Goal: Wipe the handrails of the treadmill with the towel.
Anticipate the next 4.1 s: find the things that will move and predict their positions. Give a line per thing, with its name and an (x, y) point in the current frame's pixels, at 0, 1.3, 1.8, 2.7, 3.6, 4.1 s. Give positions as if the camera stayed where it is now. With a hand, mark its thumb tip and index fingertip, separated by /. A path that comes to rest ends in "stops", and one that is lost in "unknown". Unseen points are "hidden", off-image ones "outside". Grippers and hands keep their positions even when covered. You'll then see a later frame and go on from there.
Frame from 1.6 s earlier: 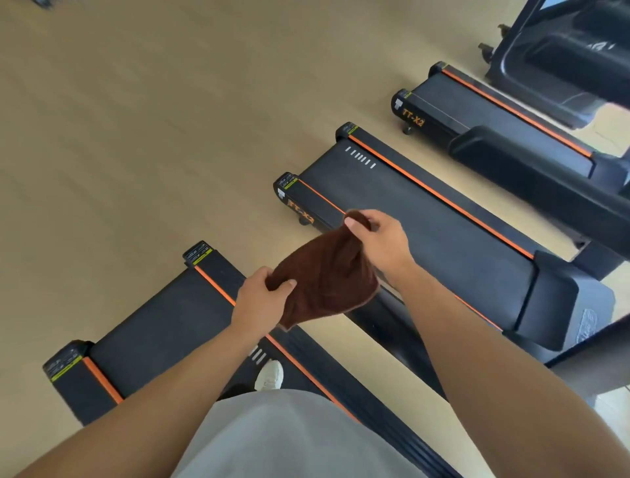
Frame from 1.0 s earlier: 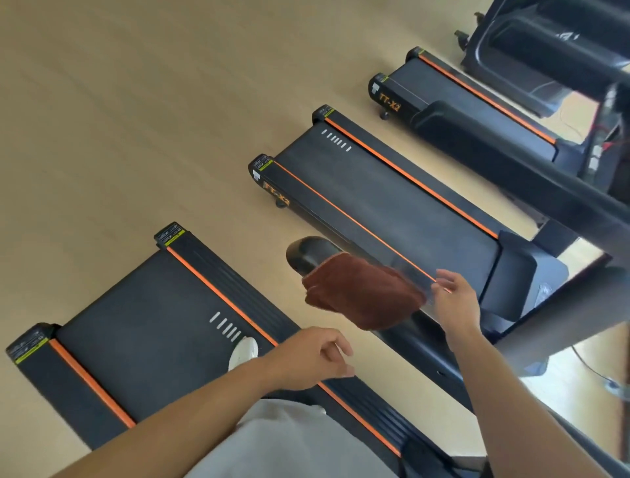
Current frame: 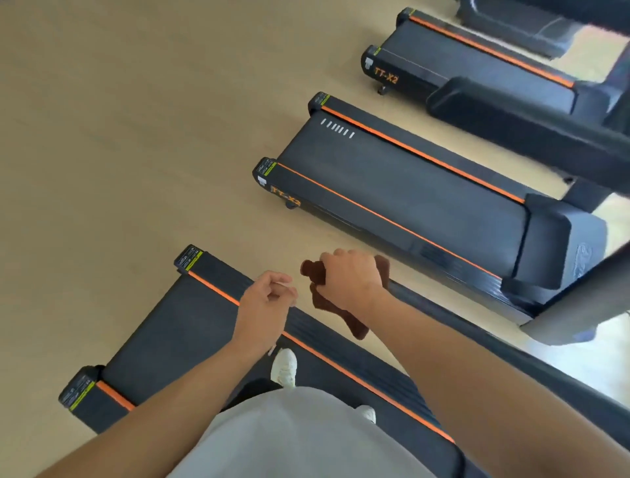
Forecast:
brown towel: (346, 291) outside outside (515, 368) (270, 236) (338, 140)
left hand: (292, 291)/(294, 284) (561, 409)/(572, 406) (601, 434)/(608, 431) (420, 385)/(428, 384) (266, 221)/(276, 217) (322, 131)/(326, 128)
right hand: (321, 277)/(327, 266) outside outside (467, 352)/(462, 311) (278, 219)/(288, 195) (337, 151)/(335, 147)

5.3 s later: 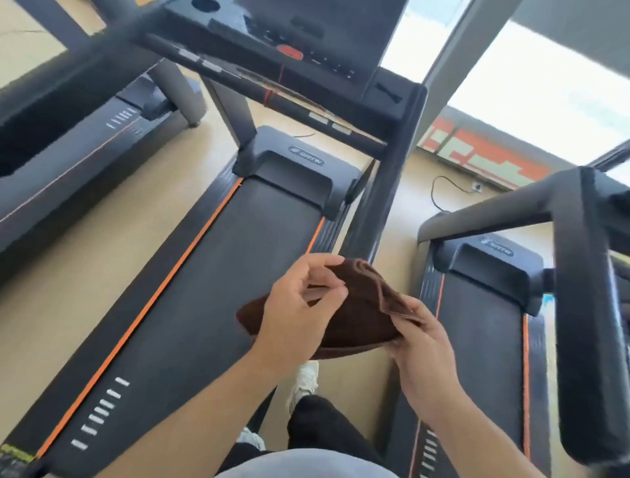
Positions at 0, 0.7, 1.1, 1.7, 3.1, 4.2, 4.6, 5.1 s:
brown towel: (345, 310) (359, 252) (384, 190) (358, 249) (382, 191) (336, 314) (339, 318) (327, 301)
left hand: (337, 291)/(343, 269) (346, 244)/(354, 256) (380, 168)/(371, 186) (363, 242)/(347, 230) (368, 183)/(365, 190) (333, 316)/(319, 309) (301, 313)/(290, 305) (290, 322)/(304, 300)
right hand: (386, 320)/(382, 304) (345, 233)/(378, 234) (383, 164)/(403, 172) (366, 218)/(368, 226) (379, 163)/(409, 165) (360, 287)/(364, 285) (382, 327)/(383, 324) (335, 308)/(377, 304)

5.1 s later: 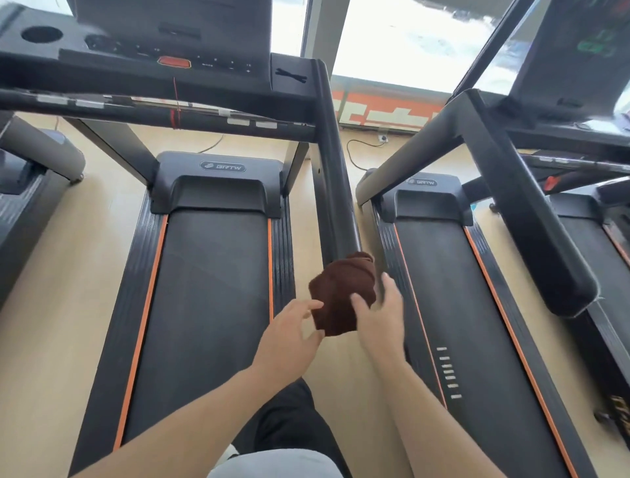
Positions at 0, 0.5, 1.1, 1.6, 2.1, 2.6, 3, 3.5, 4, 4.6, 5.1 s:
brown towel: (344, 293) (335, 231) (326, 148) (332, 205) (341, 287) (328, 200) (317, 119) (264, 117) (190, 122) (223, 116) (275, 129)
left hand: (321, 330)/(323, 302) (341, 258)/(328, 239) (320, 163)/(317, 150) (301, 237)/(294, 227) (303, 283)/(300, 264) (299, 218)/(298, 202) (282, 126)/(282, 116) (195, 99)/(198, 89) (162, 97)/(165, 86) (175, 112)/(191, 106) (187, 105)/(192, 107)
right hand: (353, 295)/(385, 273) (329, 205)/(353, 211) (337, 120)/(337, 139) unknown

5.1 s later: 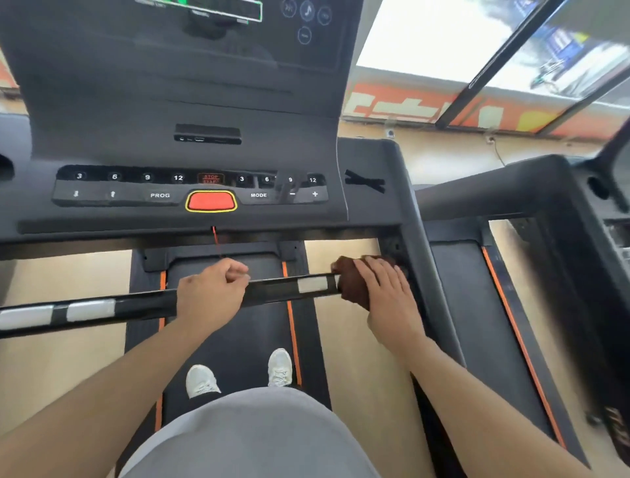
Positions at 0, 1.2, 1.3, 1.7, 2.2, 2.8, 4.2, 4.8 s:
brown towel: (358, 281) (402, 264) (431, 254) (463, 206) (366, 177) (389, 198) (422, 305) (365, 371)
left hand: (238, 271)/(245, 269) (293, 274)/(280, 256) (315, 268)/(308, 248) (361, 231)/(360, 216) (340, 206)/(346, 197) (359, 252)/(360, 245) (351, 314)/(358, 265) (371, 421)/(363, 361)
right hand: (369, 307)/(360, 260) (428, 275)/(418, 262) (470, 262)/(452, 243) (429, 231)/(436, 188) (349, 179)/(348, 156) (392, 186)/(411, 171) (414, 308)/(427, 282) (366, 363)/(365, 348)

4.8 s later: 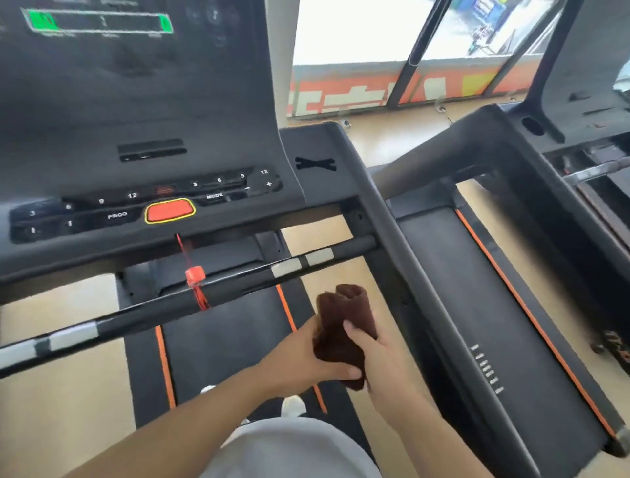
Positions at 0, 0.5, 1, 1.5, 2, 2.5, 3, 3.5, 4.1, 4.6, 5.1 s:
brown towel: (345, 330) (237, 406) (139, 397) outside (124, 355) outside (133, 336) (103, 336) outside (19, 377) (143, 330)
left hand: (358, 371)/(343, 324) (256, 415)/(246, 397) (126, 450)/(124, 439) (33, 373)/(93, 363) (69, 388)/(78, 380) outside/(16, 472) (115, 383)/(105, 380) (93, 398)/(92, 389) outside outside (112, 371)/(104, 376)
right hand: (343, 322)/(340, 309) (268, 365)/(257, 397) (150, 293)/(134, 295) (31, 399)/outside (82, 372)/(107, 323) outside (109, 351)/(123, 352) (141, 336)/(78, 309) outside outside/(18, 389) (125, 351)/(128, 334)

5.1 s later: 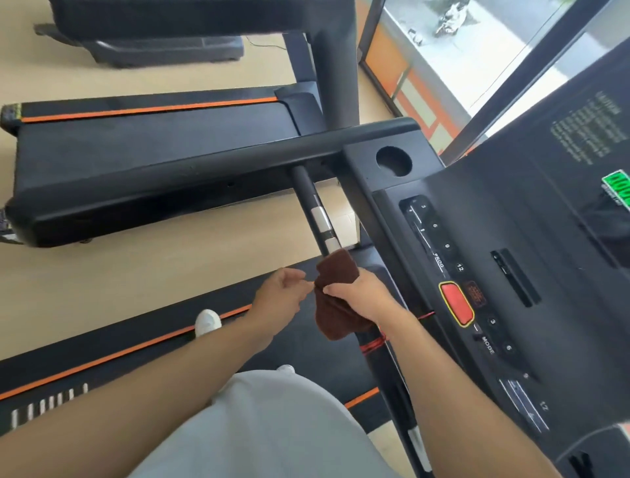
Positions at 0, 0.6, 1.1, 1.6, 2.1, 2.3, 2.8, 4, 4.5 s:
brown towel: (340, 296) (311, 259) (122, 174) (57, 231) (138, 188) (187, 179) (242, 165) (141, 191) (301, 155)
left hand: (311, 282)/(308, 277) (307, 251)/(287, 251) (125, 229)/(117, 226) (11, 265)/(6, 261) (63, 238)/(61, 234) (133, 221)/(139, 219) (163, 219)/(167, 218) (89, 215)/(90, 211) (210, 171)/(208, 160)
right hand: (324, 286)/(335, 284) (325, 238)/(311, 247) (76, 194)/(86, 159) outside/(24, 220) (80, 173)/(126, 192) (155, 193)/(146, 170) (241, 148)/(241, 142) (151, 222)/(98, 190) (290, 158)/(290, 141)

